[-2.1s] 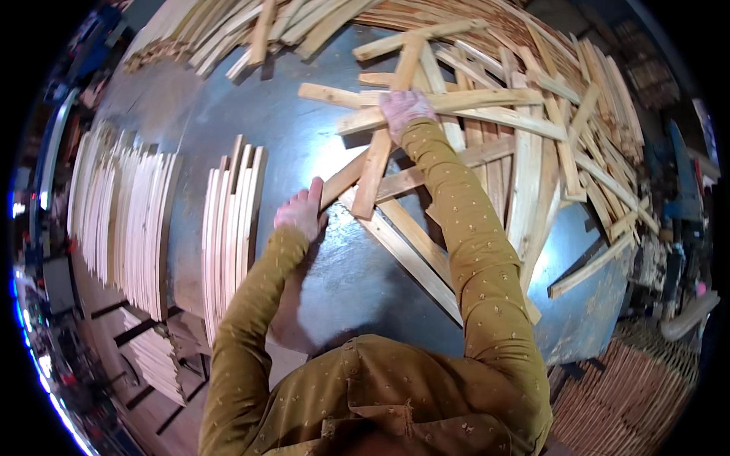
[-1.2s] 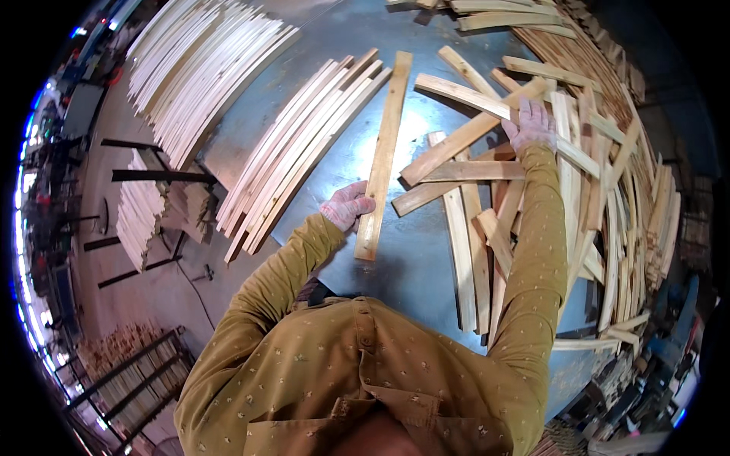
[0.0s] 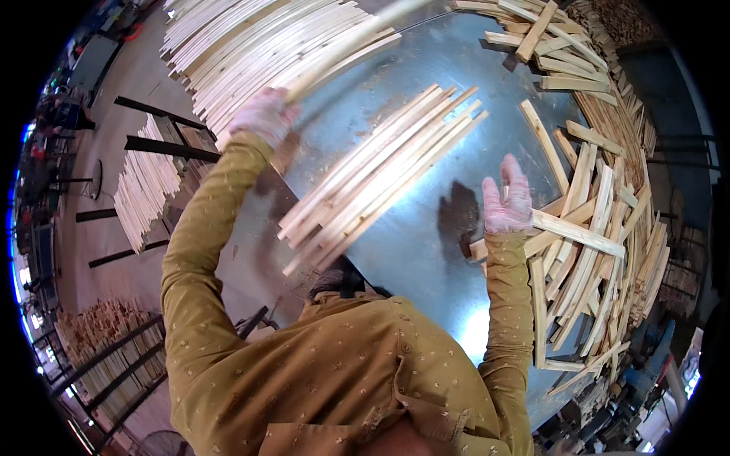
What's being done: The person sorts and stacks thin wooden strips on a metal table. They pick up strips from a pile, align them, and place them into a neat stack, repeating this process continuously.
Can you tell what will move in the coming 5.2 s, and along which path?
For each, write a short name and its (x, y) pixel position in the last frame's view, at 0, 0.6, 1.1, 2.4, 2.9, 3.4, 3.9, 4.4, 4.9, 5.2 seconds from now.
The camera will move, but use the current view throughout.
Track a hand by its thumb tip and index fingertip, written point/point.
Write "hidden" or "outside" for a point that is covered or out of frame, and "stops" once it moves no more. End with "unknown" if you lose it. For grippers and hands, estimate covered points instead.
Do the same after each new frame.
wooden strip: (331, 57) (272, 64) (272, 64) hidden hidden hidden hidden hidden hidden hidden
wooden strip: (354, 156) (364, 159) (336, 108) (300, 94) (151, 207) (175, 157) hidden hidden hidden hidden
wooden strip: hidden hidden hidden (356, 105) (324, 67) (232, 59) (344, 114) (523, 411) (461, 418) (479, 399)
left hand: (297, 108)/(281, 99) (345, 186)/(341, 164) (308, 129)/(302, 125) (310, 103)/(306, 96) (154, 214)/(146, 211) (169, 155)/(168, 155) (181, 206)/(183, 197) (385, 230)/(389, 182) (471, 303)/(481, 270) (473, 303)/(483, 279)
right hand: (488, 181)/(509, 159) (437, 85)/(442, 78) (462, 135)/(482, 125) (331, 201)/(352, 157) (302, 171)/(337, 120) (219, 142)/(243, 102) (321, 237)/(352, 210) (437, 405)/(461, 429) (460, 408)/(458, 404) (480, 396)/(474, 398)

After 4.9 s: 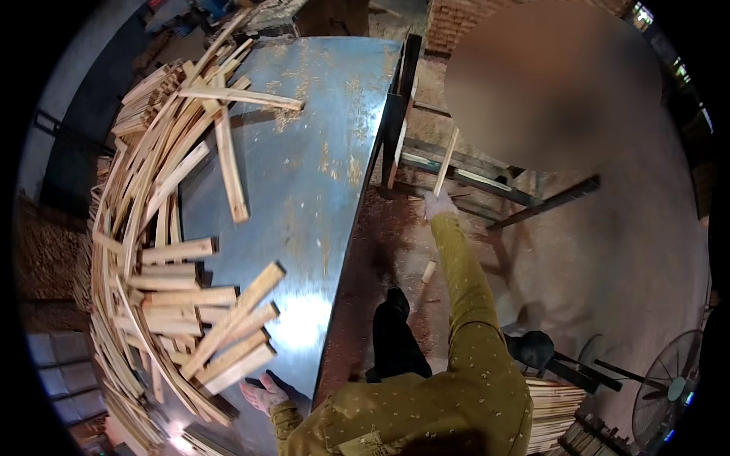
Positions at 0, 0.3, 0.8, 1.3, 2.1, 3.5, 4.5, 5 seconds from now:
wooden strip: (445, 169) (410, 154) hidden hidden hidden hidden hidden hidden
bundle of wooden strips: outside outside outside outside (231, 445) outside outside outside
left hand: (264, 375)/(240, 383) (263, 373)/(242, 380) (260, 416)/(243, 432) outside (246, 454)/(250, 442) outside outside outside
right hand: (429, 190)/(429, 189) (402, 161)/(415, 158) (390, 192)/(389, 178) (255, 437)/(250, 428) (250, 454)/(239, 437) outside/(243, 448) outside (216, 442)/(200, 426)

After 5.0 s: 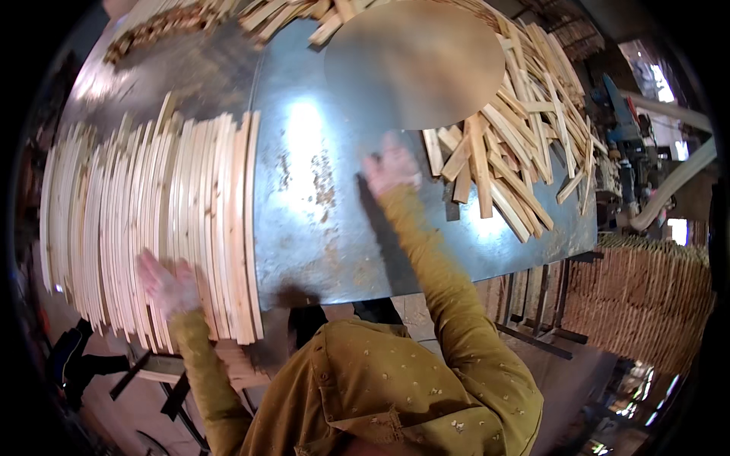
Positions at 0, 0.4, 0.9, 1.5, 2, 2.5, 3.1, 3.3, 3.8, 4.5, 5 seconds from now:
wooden strip: hidden (399, 163) (403, 157) (409, 194) (535, 222) (559, 289) (552, 265) hidden hidden hidden hidden
wooden strip: hidden (480, 163) (480, 163) (480, 163) (480, 163) (475, 153) (468, 141) (466, 138) (424, 192) (398, 182) (413, 181)
wooden strip: hidden hidden hidden hidden hidden hidden hidden hidden (482, 119) (405, 187) (417, 176)
wooden strip: hidden hidden hidden hidden hidden hidden hidden hidden (500, 120) (496, 125) (446, 204)
left hand: (168, 254)/(145, 252) (396, 185)/(410, 190) (396, 166)/(417, 163) (417, 207)/(406, 197) (480, 191)/(471, 177) (466, 159)/(447, 146) (476, 160)/(458, 163) (466, 175)/(450, 183) (449, 223)/(439, 219) (446, 220)/(436, 218) (459, 227)/(448, 227)
right hand: (366, 162)/(388, 136) (416, 174)/(412, 163) (498, 116)/(513, 93) (504, 157)/(524, 142) (527, 245)/(524, 236) (556, 290)/(550, 294) (555, 265)/(551, 268) (567, 270)/(568, 270) (504, 179)/(508, 153) (496, 168)/(504, 146) (464, 220)/(460, 212)

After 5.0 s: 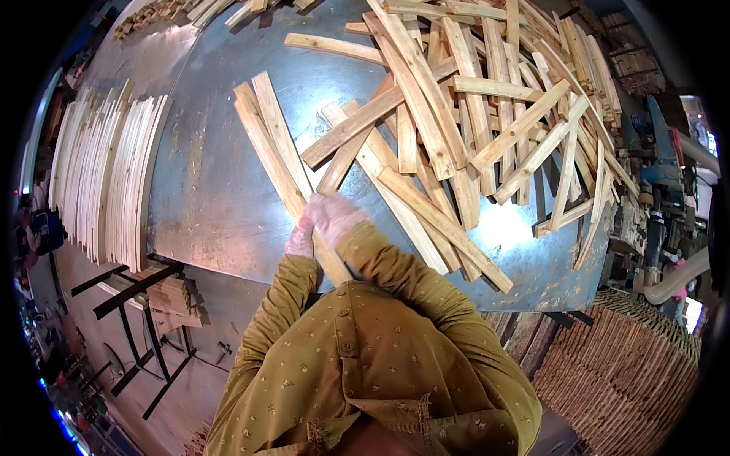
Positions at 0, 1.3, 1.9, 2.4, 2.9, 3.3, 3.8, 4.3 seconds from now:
wooden strip: (277, 160) (205, 190) (204, 202) stops
wooden strip: (291, 154) (212, 192) (211, 202) stops
wooden strip: (287, 188) (218, 194) (217, 204) stops
wooden strip: (424, 85) (339, 74) (287, 173) (249, 174) (222, 201) stops
wooden strip with a knot: hidden (483, 135) (450, 141) (316, 190) (299, 183) (267, 187) (269, 176) (334, 152)
wooden strip: hidden hidden (351, 112) (351, 112) (351, 112) (347, 104) (382, 102) (387, 148)
left hand: (317, 219)/(315, 217) (264, 220)/(220, 208) (272, 186)/(306, 183) (263, 219)/(249, 215) (287, 228)/(262, 205) (292, 220)/(295, 213) (293, 217)/(297, 209) (335, 219)/(342, 207)
right hand: (314, 210)/(322, 202) (369, 157)/(386, 131) (422, 147)/(457, 134) (326, 177)/(308, 173) (302, 188)/(313, 158) (376, 166)/(396, 128) (402, 185)/(422, 166) (418, 124)/(444, 100)

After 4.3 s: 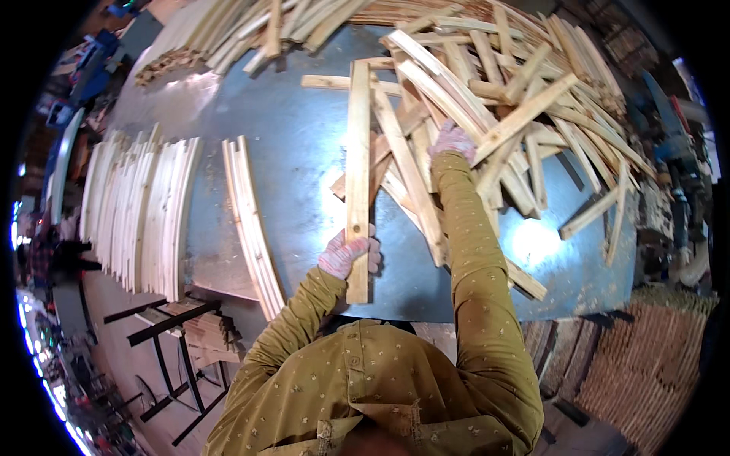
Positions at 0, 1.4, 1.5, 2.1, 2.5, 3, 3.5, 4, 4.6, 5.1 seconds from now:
wooden strip with a knot: (358, 177) (548, 263) (574, 302) (557, 305) (565, 311) hidden hidden hidden hidden hidden
small bunch of wooden strips: (456, 108) (580, 228) (600, 296) (560, 309) (571, 312) hidden hidden hidden hidden hidden
curved wooden strip: hidden hidden hidden hidden hidden hidden (379, 202) (348, 209) (338, 210) (334, 201)
wooden strip: hidden hidden hidden hidden hidden hidden (405, 146) (415, 132) (466, 51) (461, 92)
left hand: (366, 240)/(371, 230) (464, 300)/(480, 263) (472, 284)/(478, 247) (439, 221)/(418, 196) (437, 226)/(414, 198) (293, 271)/(241, 270) (345, 255)/(346, 245) (349, 280)/(336, 267) (339, 285)/(331, 274) (359, 281)/(350, 261)
right hand: (434, 145)/(453, 119) (512, 262)/(548, 259) (564, 294)/(571, 298) (561, 307)/(557, 311) (575, 311)/(574, 316) (499, 254)/(515, 220) (375, 241)/(380, 220) (434, 143)/(436, 106) (429, 60)/(428, 27) (334, 205)/(327, 198)

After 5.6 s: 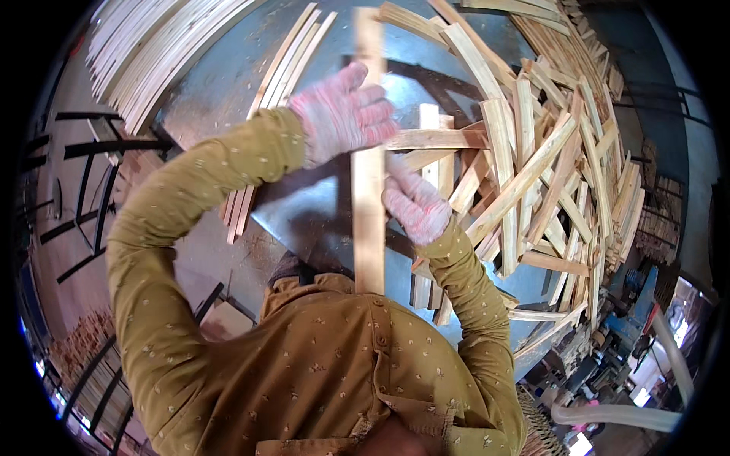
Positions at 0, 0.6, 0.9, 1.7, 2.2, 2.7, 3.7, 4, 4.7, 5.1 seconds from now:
wooden strip: (253, 112) (253, 112) (253, 112) (256, 108) (252, 110) (257, 107) (257, 107) (279, 89) (283, 94) (272, 110)
wooden strip: (276, 122) (276, 122) (276, 122) (276, 122) (276, 122) (276, 122) (276, 122) (276, 122) (299, 97) (283, 111)
curved wooden strip: (368, 160) (198, 55) (223, 97) stops
pair of wooden strips: hidden (453, 71) (527, 58) (520, 157) (410, 141) (411, 142) (414, 151) (421, 155) (343, 141) (322, 143)
left hand: (350, 134)/(383, 119) (187, 115)/(170, 105) (200, 113)/(177, 99) (221, 196)/(229, 193) (245, 204)/(229, 192) (268, 197)/(256, 191) (216, 134)/(191, 108) (266, 153)/(248, 133) (282, 153)/(257, 123) (275, 148)/(258, 123)
right hand: (385, 191)/(377, 155) (442, 72)/(442, 41) (492, 56)/(508, 21) (508, 70)/(531, 38) (400, 158)/(434, 121) (393, 175)/(430, 146) (390, 198)/(430, 173) (394, 204)/(434, 178) (326, 139)/(371, 114) (337, 108)/(353, 100)

